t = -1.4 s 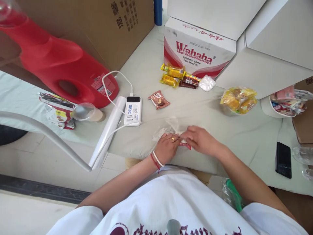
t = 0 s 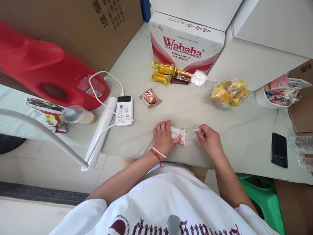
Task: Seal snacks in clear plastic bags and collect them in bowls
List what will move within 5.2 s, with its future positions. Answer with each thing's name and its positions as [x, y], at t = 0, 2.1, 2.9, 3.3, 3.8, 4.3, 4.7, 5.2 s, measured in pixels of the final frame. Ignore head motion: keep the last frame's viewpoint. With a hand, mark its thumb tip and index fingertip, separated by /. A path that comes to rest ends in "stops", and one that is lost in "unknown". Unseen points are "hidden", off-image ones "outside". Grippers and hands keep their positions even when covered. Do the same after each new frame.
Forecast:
red and white snack packet in clear plastic: [178, 136] [241, 95] stops
clear plastic bag: [199, 78] [199, 78] [188, 109] [182, 128] [175, 136] [175, 130] [169, 129] [174, 130]
clear plastic bag: hidden hidden hidden hidden hidden [191, 112] [184, 102] [184, 102]
left hand: [179, 136]/[172, 123] [189, 124]/[189, 125] [148, 150]/[153, 151] [170, 136]/[170, 135] [175, 138]/[172, 140] [163, 135]/[162, 137] [164, 138]/[159, 141] [164, 140]/[160, 143]
right hand: [195, 131]/[194, 132] [264, 83]/[259, 79] unknown

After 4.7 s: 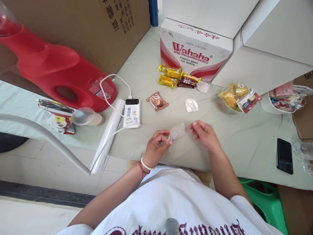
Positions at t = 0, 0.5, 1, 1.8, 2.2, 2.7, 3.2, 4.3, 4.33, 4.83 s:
clear plastic bag: [177, 133] [182, 134] [180, 144] [177, 133] [186, 140] [189, 147] [190, 150] [188, 144] [189, 143] [187, 130]
left hand: [173, 142]/[168, 145] [173, 144]/[168, 146] [165, 137]/[157, 139] [186, 141]/[184, 146] [190, 142]/[185, 146] [191, 140]/[186, 143] [189, 140]/[184, 143] [181, 139]/[176, 140] [180, 139]/[176, 140] [182, 140]/[180, 139]
right hand: [193, 121]/[191, 125] [193, 132]/[194, 134] [205, 131]/[204, 132] [189, 146]/[190, 148] [192, 144]/[191, 147] [194, 144]/[193, 146] [193, 147]/[192, 151] [197, 140]/[197, 134] [196, 139]/[197, 133] [190, 134]/[191, 133]

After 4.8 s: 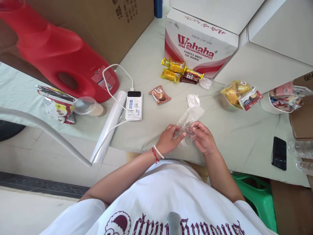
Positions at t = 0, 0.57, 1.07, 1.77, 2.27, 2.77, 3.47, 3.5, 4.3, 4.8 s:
clear plastic bag: [189, 124] [185, 128] [189, 135] [185, 131] [185, 124] [190, 130] [184, 129] stops
dark brown snack bar: [190, 78] [190, 78] [190, 78] [190, 78] [190, 78] [190, 78] [189, 76] [189, 75] [215, 42] [220, 137]
left hand: [184, 134]/[181, 133] [168, 131]/[164, 130] [181, 123]/[175, 127] [159, 142]/[156, 138] [165, 114]/[165, 119] [172, 125]/[169, 117] [172, 136]/[173, 122] [172, 136]/[173, 122] [174, 140]/[174, 124] [172, 141]/[170, 121]
right hand: [192, 127]/[193, 127] [204, 128]/[205, 128] [207, 130]/[206, 130] [192, 112]/[193, 110] [203, 126]/[201, 120] [208, 126]/[209, 129] [194, 83]/[193, 80] [192, 81]/[192, 76] [197, 59]/[196, 57] [215, 141]/[218, 139]

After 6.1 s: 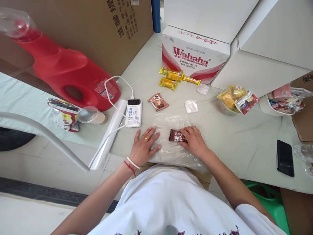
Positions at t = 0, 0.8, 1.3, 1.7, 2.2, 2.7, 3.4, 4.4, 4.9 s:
clear plastic bag: [174, 137] [181, 131] [179, 127] [174, 130] [182, 135] [183, 135] [180, 133] outside [294, 101]
dark brown snack bar: [179, 136] [181, 137] [181, 137] [183, 136] [178, 136] [179, 136] [180, 133] outside [294, 101]
left hand: [159, 146]/[160, 133] [156, 126]/[155, 128] [166, 143]/[172, 132] [177, 137]/[183, 133] [162, 127]/[163, 120] [175, 135]/[175, 136] [180, 135]/[176, 133] [158, 149]/[162, 146] [157, 148]/[163, 146]
right hand: [180, 142]/[179, 131] [208, 135]/[207, 140] [188, 118]/[186, 112] [182, 124]/[181, 125] [186, 142]/[177, 139] [186, 147]/[179, 140] [189, 137]/[183, 134] outside [305, 103]/[306, 100]

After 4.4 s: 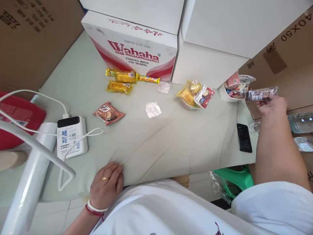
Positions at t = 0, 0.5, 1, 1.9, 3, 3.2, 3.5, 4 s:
clear plastic bag: [262, 95] [245, 87] [243, 81] [238, 74] hidden hidden hidden hidden
clear plastic bag: [153, 110] [153, 110] [153, 110] [153, 110] [153, 110] [153, 110] [152, 111] [149, 142]
dark brown snack bar: [262, 95] [245, 88] [243, 81] [237, 76] stops
white bowl of wrapped snacks: [234, 89] [234, 89] [233, 86] [229, 81] hidden hidden hidden hidden
clear bowl of yellow snacks: [191, 94] [191, 94] [191, 94] [191, 94] [210, 90] stops
left hand: [119, 172]/[124, 168] [119, 171]/[125, 167] [119, 171]/[125, 167] [120, 170]/[124, 167] [120, 172]/[123, 169] [120, 173]/[124, 170] [110, 173]/[116, 170] [146, 147]/[147, 150]
right hand: [267, 97]/[269, 94] [252, 88]/[252, 85] [236, 90]/[248, 82] [245, 85]/[244, 82] [204, 105]/[207, 100] [178, 105]/[179, 105] [155, 109]/[159, 111] [150, 144]/[157, 144]

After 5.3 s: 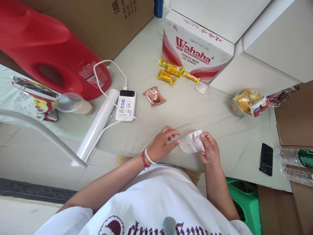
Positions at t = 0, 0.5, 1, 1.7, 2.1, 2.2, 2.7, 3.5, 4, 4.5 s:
clear plastic bag: [192, 142] [190, 147] [194, 149] [192, 149] [189, 147] [189, 147] [188, 145] [192, 137] [185, 145] [176, 142]
left hand: [180, 140]/[180, 136] [187, 141]/[184, 144] [198, 150]/[195, 150] [193, 146]/[191, 148] [189, 143]/[187, 144] [190, 143]/[188, 144] [190, 139]/[186, 141] [188, 131]/[188, 129] [181, 132]/[176, 140] [167, 118]/[171, 128]
right hand: [201, 134]/[201, 137] [204, 143]/[200, 140] [200, 139]/[201, 138] [201, 135]/[199, 135] [192, 140]/[195, 139] [194, 139]/[196, 138] [198, 135]/[201, 137] [203, 138]/[205, 134] [195, 136]/[196, 131] [174, 143]/[182, 121]

